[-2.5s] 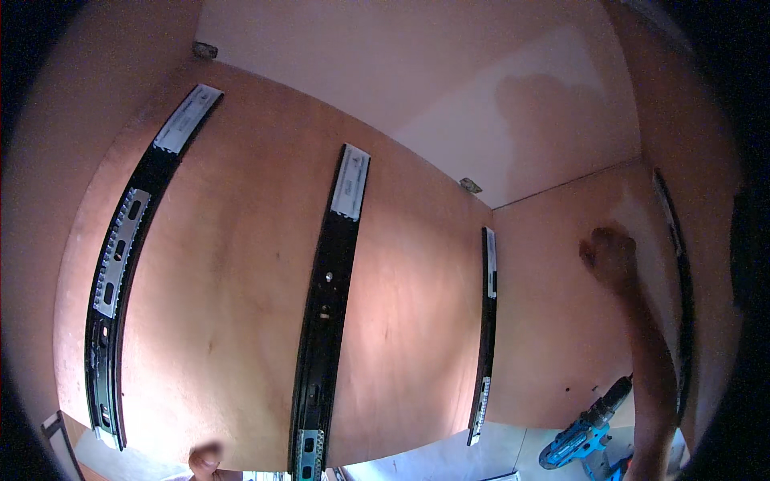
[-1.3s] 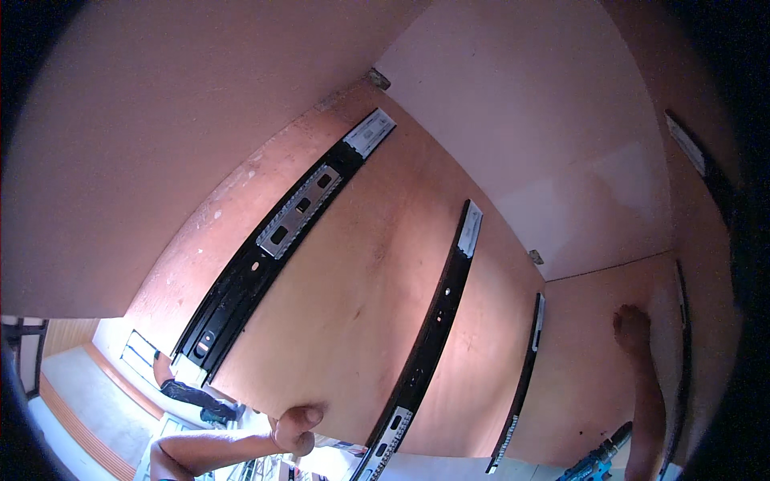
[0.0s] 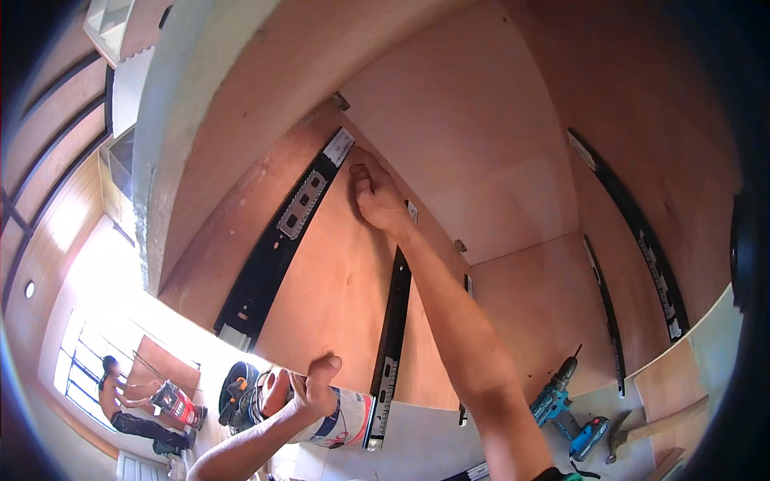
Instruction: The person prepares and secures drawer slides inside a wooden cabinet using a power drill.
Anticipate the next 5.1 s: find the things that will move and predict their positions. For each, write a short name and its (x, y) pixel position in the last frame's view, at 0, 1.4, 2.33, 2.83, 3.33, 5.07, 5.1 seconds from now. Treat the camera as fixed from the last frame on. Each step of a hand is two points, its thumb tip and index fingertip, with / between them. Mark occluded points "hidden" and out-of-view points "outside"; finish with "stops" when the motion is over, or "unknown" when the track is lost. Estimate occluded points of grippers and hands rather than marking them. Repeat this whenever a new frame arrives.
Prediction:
black drawer slide with silver end: (460, 476) (460, 476) (460, 476) (460, 476) (460, 476) outside outside
left hand: (332, 363)/(332, 354) (296, 404)/(278, 370) (305, 394)/(295, 372) (299, 329)/(290, 313) (431, 466)/(423, 451) outside outside
right hand: (360, 177)/(355, 154) (347, 186)/(329, 152) (349, 186)/(328, 155) (406, 205)/(411, 190) (530, 455)/(532, 456) (584, 426)/(574, 439) (584, 426)/(574, 439)

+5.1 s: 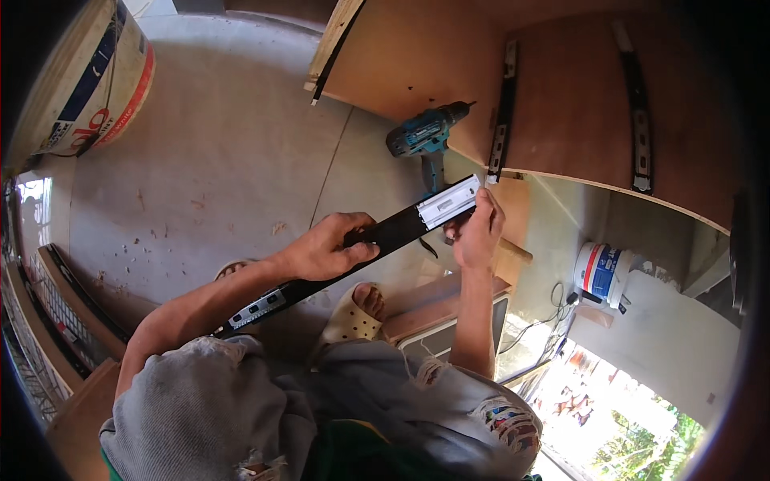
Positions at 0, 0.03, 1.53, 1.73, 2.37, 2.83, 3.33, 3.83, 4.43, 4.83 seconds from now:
black drawer slide with silver end: (351, 254) (353, 254) (344, 257) (344, 254) (359, 248) (351, 248) (342, 255) (341, 261) (339, 267) (340, 267)
left hand: (374, 252)/(375, 238) (374, 252)/(375, 238) (409, 219)/(393, 239) (403, 224)/(392, 239) (403, 221)/(388, 239) (409, 226)/(390, 233) (400, 232)/(388, 236) (405, 248)/(390, 238) (400, 257)/(389, 229) (381, 267)/(393, 233)
right hand: (485, 188)/(464, 196) (486, 187)/(466, 196) (437, 191)/(438, 188) (428, 196)/(437, 186) (414, 198)/(429, 188) (447, 190)/(434, 189) (447, 186)/(430, 182) (442, 200)/(420, 186) (423, 218)/(392, 210) (425, 219)/(394, 199)

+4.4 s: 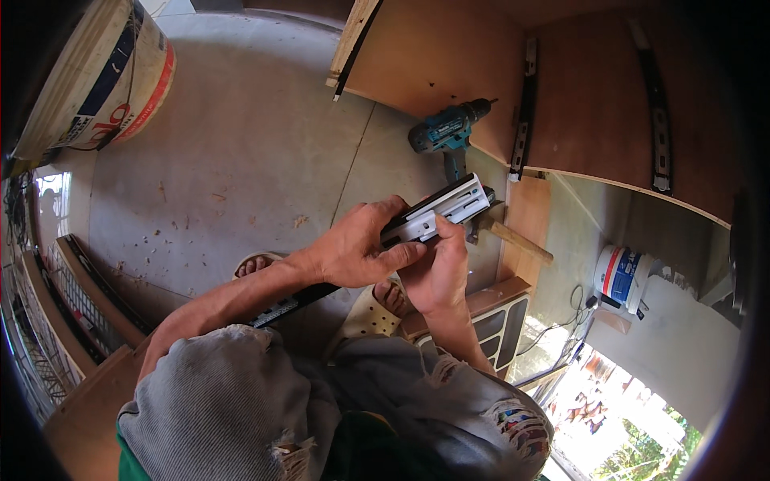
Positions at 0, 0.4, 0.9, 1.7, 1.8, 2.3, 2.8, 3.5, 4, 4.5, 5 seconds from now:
left hand: (419, 251)/(409, 224) (400, 261)/(413, 228) (418, 241)/(426, 234) (415, 241)/(411, 242) (414, 242)/(413, 240) (406, 218)/(408, 224) (405, 221)/(404, 223) (405, 223)/(397, 228) (404, 223)/(399, 232) (400, 229)/(399, 232) (384, 226)/(383, 248)
right hand: (443, 213)/(412, 205) (445, 214)/(415, 194) (446, 222)/(432, 199) (434, 223)/(425, 200) (431, 224)/(423, 199) (415, 213)/(412, 198) (416, 210)/(411, 198) (424, 210)/(418, 198) (418, 211)/(414, 199) (418, 213)/(412, 203) (427, 208)/(422, 196)

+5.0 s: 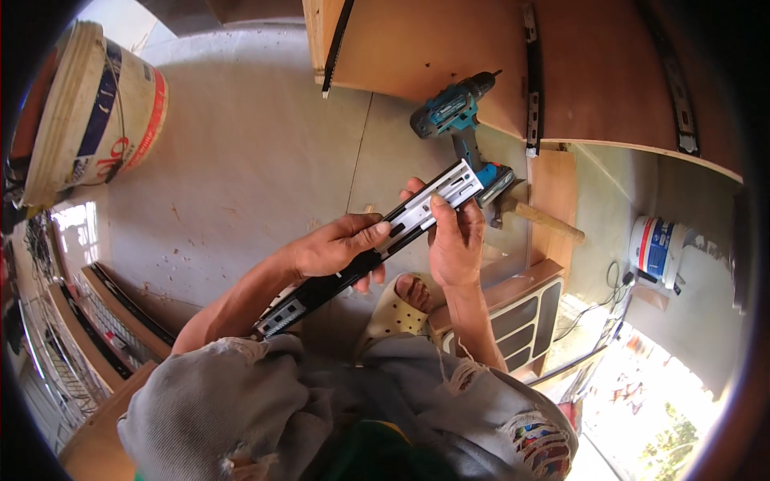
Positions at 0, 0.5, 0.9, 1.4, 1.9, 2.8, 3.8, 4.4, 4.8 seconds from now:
left hand: (390, 222)/(395, 244) (409, 233)/(400, 253) (408, 238)/(400, 252) (400, 240)/(394, 253) (391, 235)/(387, 247) (411, 223)/(404, 243) (410, 222)/(396, 240) (401, 218)/(391, 241) (403, 221)/(390, 245)
right hand: (436, 197)/(429, 185) (448, 206)/(443, 184) (439, 210)/(432, 192) (434, 209)/(436, 188) (427, 202)/(433, 186) (438, 203)/(428, 197) (439, 198)/(443, 206) (433, 197)/(439, 207) (434, 198)/(438, 211)

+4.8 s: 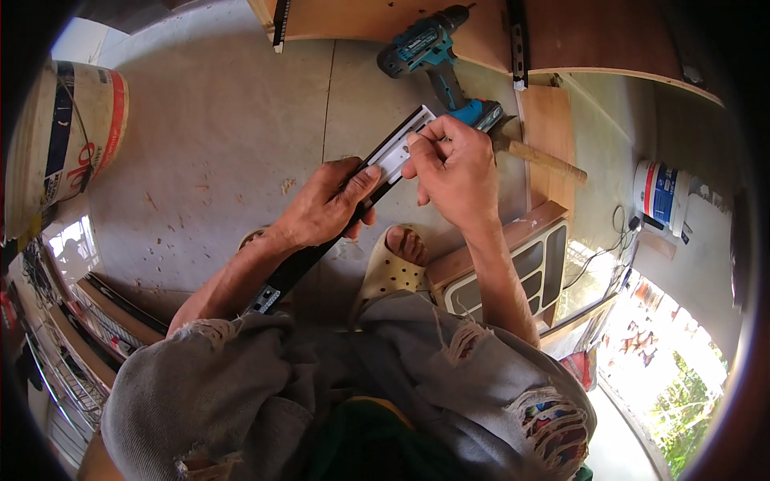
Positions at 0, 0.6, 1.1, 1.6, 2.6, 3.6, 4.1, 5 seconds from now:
black drawer slide with silver end: (331, 214) (335, 214) (338, 217) (332, 222) (333, 221) (344, 232) (344, 229) (340, 234)
left hand: (381, 167)/(372, 195) (379, 170)/(380, 187) (383, 172)/(369, 204) (385, 171)/(368, 204) (388, 176)/(374, 203) (401, 221)/(387, 219) (402, 224)/(390, 221) (409, 186)/(399, 208)
right hand: (413, 138)/(420, 151) (415, 143)/(421, 153) (417, 146)/(421, 159) (412, 142)/(420, 153) (428, 127)/(435, 136) (459, 140)/(445, 153) (451, 146)/(443, 159) (424, 161)/(432, 171)

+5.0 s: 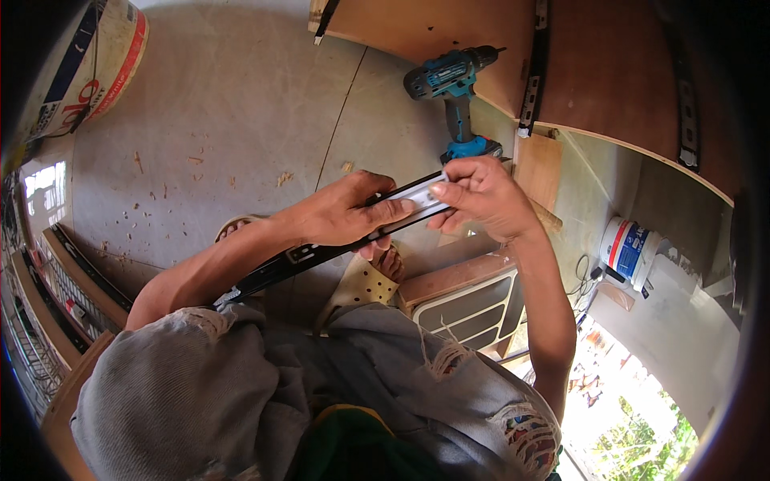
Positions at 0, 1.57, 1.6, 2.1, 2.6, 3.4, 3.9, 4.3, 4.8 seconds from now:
black drawer slide with silver end: (334, 238) (318, 244) (317, 244) (310, 248) (300, 262) (287, 268) (289, 263) stops
left hand: (412, 205)/(394, 223) (389, 219)/(385, 230) (388, 221)/(383, 230) (364, 226)/(356, 232) (356, 270)/(329, 251) (322, 268)/(312, 251) (321, 267)/(315, 257) (327, 247)/(324, 256) (330, 237)/(330, 248)
right hand: (431, 185)/(434, 195) (391, 208)/(414, 208) (389, 210)/(414, 207) (374, 215)/(397, 194) (367, 238)/(403, 223) (348, 245)/(373, 227) (342, 239)/(371, 224) (344, 233)/(368, 218) (347, 232)/(369, 213)

